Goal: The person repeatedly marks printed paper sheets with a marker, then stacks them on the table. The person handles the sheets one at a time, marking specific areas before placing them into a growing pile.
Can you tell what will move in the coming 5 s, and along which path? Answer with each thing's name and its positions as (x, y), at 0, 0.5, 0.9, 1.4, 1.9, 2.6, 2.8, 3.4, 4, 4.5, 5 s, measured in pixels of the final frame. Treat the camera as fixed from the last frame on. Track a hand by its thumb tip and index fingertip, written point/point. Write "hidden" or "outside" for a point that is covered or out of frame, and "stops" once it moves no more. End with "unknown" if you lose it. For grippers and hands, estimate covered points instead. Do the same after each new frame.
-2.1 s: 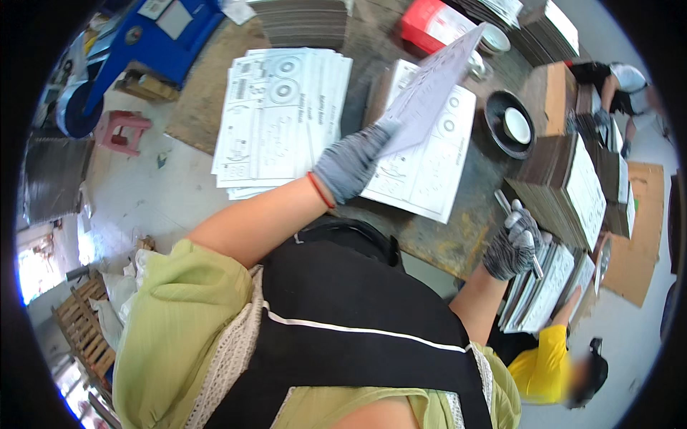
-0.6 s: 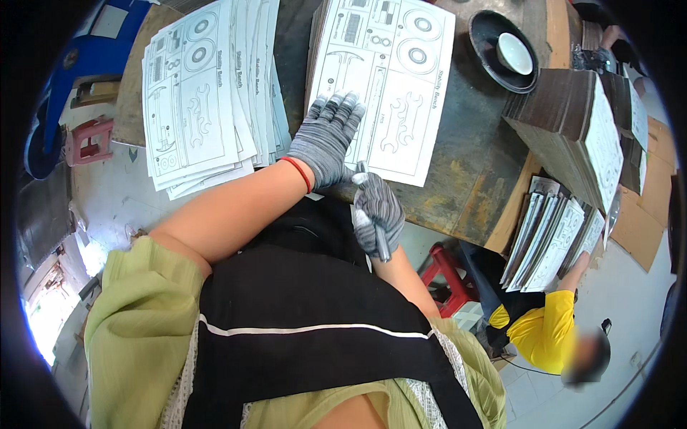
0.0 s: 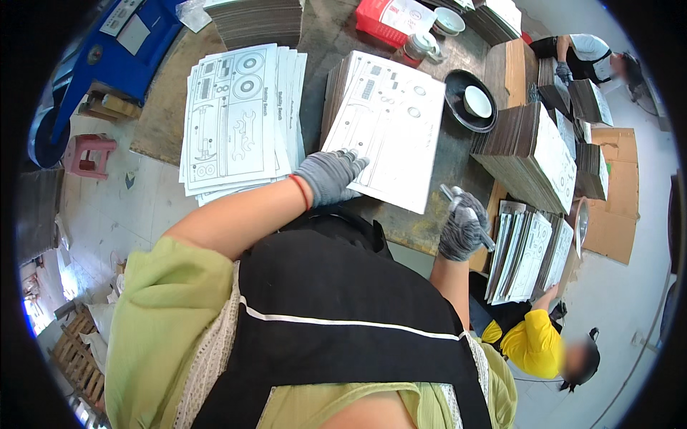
silver metal marking tool: (468, 218) (431, 193) (414, 136) (385, 181) (444, 206) (431, 174) (414, 142) (381, 212) (453, 218) (468, 219) (436, 187)
printed paper sheet: (386, 129) (231, 118) (228, 120) (228, 120) (228, 120) hidden hidden hidden hidden hidden hidden
printed paper sheet: hidden (381, 125) (381, 125) (381, 125) (381, 125) (223, 120) (223, 120) (223, 120) (223, 120) (223, 120) hidden
printed paper sheet: hidden hidden hidden hidden hidden (382, 123) (382, 123) (382, 123) (383, 130) (304, 85) (227, 125)
left hand: (352, 187)/(357, 153) (236, 196)/(237, 163) (366, 199)/(369, 152) (364, 194)/(364, 148) (367, 192)/(366, 153) (255, 197)/(259, 165) (355, 199)/(360, 156) (365, 192)/(367, 149) (349, 191)/(360, 160) (240, 160)/(255, 132) (348, 204)/(358, 160)
right hand: (466, 208)/(457, 201) (423, 180)/(415, 183) (412, 125)/(404, 124) (373, 173)/(372, 168) (451, 211)/(434, 194) (437, 169)/(420, 159) (414, 132)/(403, 130) (368, 195)/(367, 189) (444, 208)/(439, 198) (463, 209)/(455, 203) (428, 179)/(421, 176)

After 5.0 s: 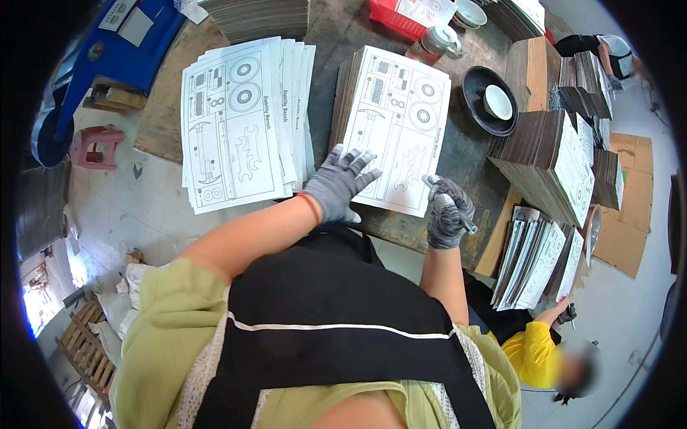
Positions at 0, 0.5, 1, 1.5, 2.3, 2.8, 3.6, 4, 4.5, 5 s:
silver metal marking tool: (450, 205) (434, 138) (396, 206) (438, 237) (436, 181) (413, 144) (433, 235) (440, 237) (388, 239) (373, 261)
printed paper sheet: (399, 127) (399, 127) (399, 127) (387, 120) (239, 117) (239, 117) (239, 117) (239, 117) hidden hidden
printed paper sheet: hidden hidden hidden hidden (392, 118) (392, 118) (387, 124) (310, 89) (235, 117) (235, 117)
right hand: (442, 195)/(435, 191) (432, 127)/(424, 125) (381, 194)/(383, 185) (425, 229)/(421, 222) (439, 171)/(424, 168) (401, 130)/(397, 123) (421, 226)/(417, 220) (428, 228)/(425, 229) (370, 233)/(370, 224) (358, 250)/(361, 244)

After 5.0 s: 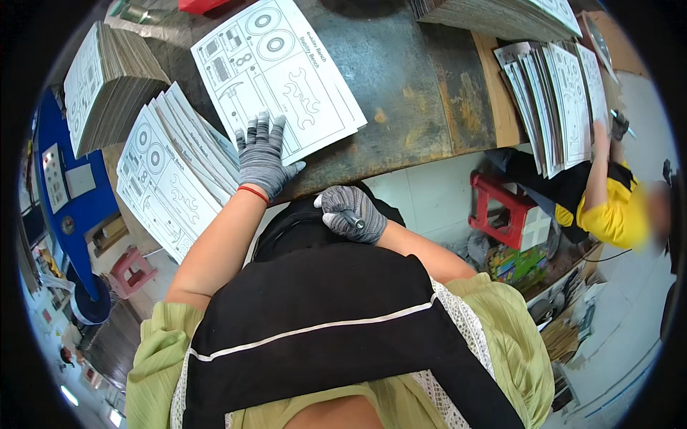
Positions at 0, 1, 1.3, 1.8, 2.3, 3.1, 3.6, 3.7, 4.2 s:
silver metal marking tool: (349, 217) (326, 213) (322, 168) (343, 131) (304, 67) (320, 187) (369, 135) (364, 135) (307, 72)
printed paper sheet: (270, 84) (270, 84) (270, 84) (270, 84) (270, 84) (270, 84) (240, 87) (200, 115) (162, 194)
left hand: (301, 164)/(282, 118) (320, 246)/(313, 230) (317, 229)/(307, 202) (308, 181)/(288, 155) (309, 155)/(271, 113) (303, 153)/(268, 115) (223, 157)/(210, 145) (186, 192)/(173, 183) (265, 170)/(224, 137)
right hand: (325, 217)/(325, 208) (369, 246)/(362, 231) (388, 210)/(393, 204) (335, 107)/(327, 127) (288, 65)/(280, 67) (302, 190)/(297, 179) (346, 133)/(344, 133) (344, 134)/(342, 134) (291, 66)/(285, 68)

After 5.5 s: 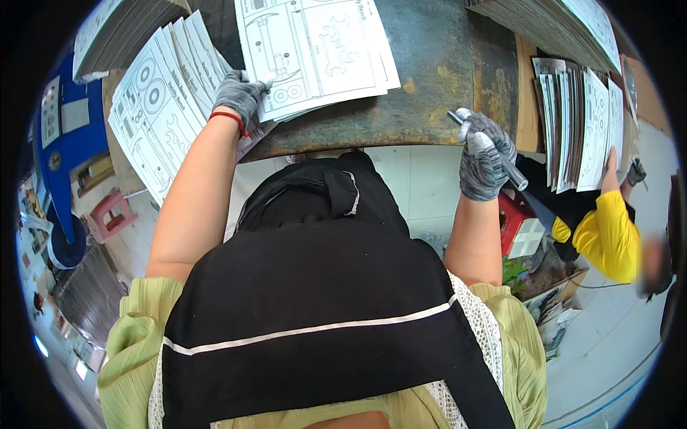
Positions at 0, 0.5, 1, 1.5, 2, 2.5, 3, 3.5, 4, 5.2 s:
silver metal marking tool: (488, 150) (483, 200) (447, 169) (348, 4) (331, 66) (386, 106) (431, 107) (362, 20) (333, 29) (426, 94)
printed paper sheet: (306, 51) (204, 76) (149, 140) (149, 140) (149, 140) (149, 140) (149, 140) hidden hidden hidden
printed paper sheet: hidden (329, 27) (329, 27) (329, 27) (329, 27) (324, 21) (217, 43) (168, 124) stops
printed paper sheet: hidden hidden hidden hidden hidden hidden (337, 18) (337, 18) (337, 18) (286, 23)
left hand: (262, 86)/(249, 78) (146, 126)/(147, 104) (170, 174)/(142, 162) (337, 105)/(303, 54) (328, 95)/(299, 50) (311, 91)/(277, 56) (179, 138)/(161, 123) (310, 114)/(282, 59) (339, 107)/(309, 57) (240, 94)/(231, 78)
right hand: (475, 137)/(469, 130) (478, 186)/(476, 168) (444, 157)/(432, 135) outside/(329, 2) (304, 69)/(301, 56) (357, 104)/(355, 96) (407, 96)/(406, 108) (350, 8)/(338, 14) (309, 28)/(305, 20) (404, 81)/(395, 91)

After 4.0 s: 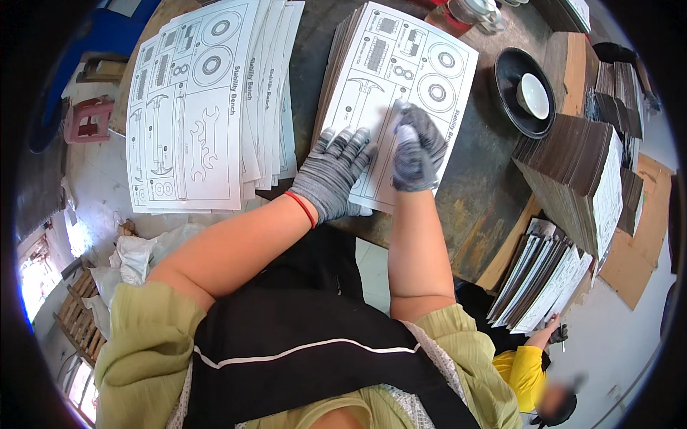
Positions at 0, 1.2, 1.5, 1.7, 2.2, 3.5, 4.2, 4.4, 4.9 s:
silver metal marking tool: (416, 145) (455, 267) (451, 244) (466, 228) (459, 174) (438, 233) (447, 193) (401, 165) (433, 130)
printed paper sheet: (408, 103) (376, 97) (175, 86) (165, 110) (165, 110) (165, 110) (165, 110) hidden hidden
printed paper sheet: hidden (416, 115) (416, 115) (416, 115) (416, 115) (397, 113) (254, 54) (153, 111) (168, 113)
left hand: (366, 206)/(371, 142) (292, 144)/(293, 120) (133, 164)/(129, 153) (176, 164)/(156, 135) (368, 210)/(379, 147) (352, 198)/(356, 138) (180, 135)/(175, 111) (125, 164)/(120, 145) (364, 128)/(369, 96)
right hand: (399, 129)/(398, 113) (448, 251)/(434, 249) (450, 227)/(435, 220) (468, 208)/(451, 210) (464, 153)/(446, 166) (439, 220)/(428, 209) (435, 177)/(427, 174) (404, 163)/(400, 158) (427, 114)/(419, 113)

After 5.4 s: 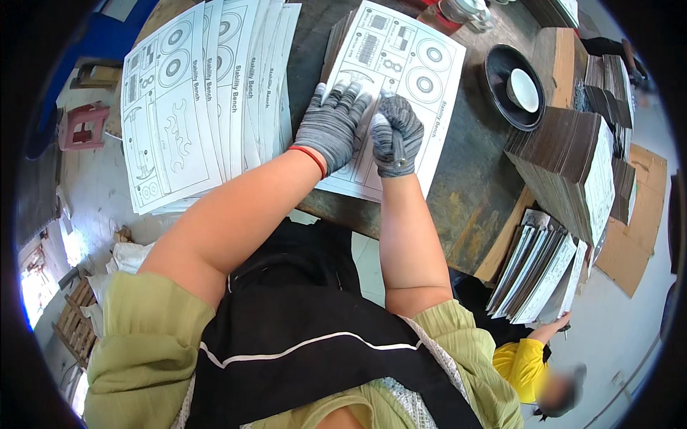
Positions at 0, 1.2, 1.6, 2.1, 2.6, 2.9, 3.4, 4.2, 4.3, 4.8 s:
silver metal marking tool: (393, 129) (433, 209) (436, 127) (394, 139) (369, 236) (448, 257) (427, 300) (224, 169) (200, 138) (191, 156)
printed paper sheet: (397, 92) (180, 107) (173, 113) (173, 113) (173, 113) (173, 113) (173, 113) hidden hidden hidden
printed paper sheet: hidden (392, 102) (392, 102) (392, 102) (392, 102) (392, 112) (394, 111) (219, 92) stops
left hand: (357, 122)/(368, 93) (135, 151)/(118, 133) (363, 198)/(372, 134) (361, 198)/(369, 132) (358, 193)/(368, 133) (352, 193)/(366, 148) (336, 184)/(350, 144) (182, 85)/(188, 56) (194, 81)/(199, 52) (198, 86)/(202, 55)
right hand: (375, 112)/(378, 108) (429, 189)/(415, 189) (436, 119)/(423, 123) (378, 129)/(379, 117) (354, 224)/(361, 210) (436, 242)/(428, 240) (425, 296)/(413, 300) (203, 157)/(213, 150) (186, 127)/(192, 130) (177, 149)/(176, 137)

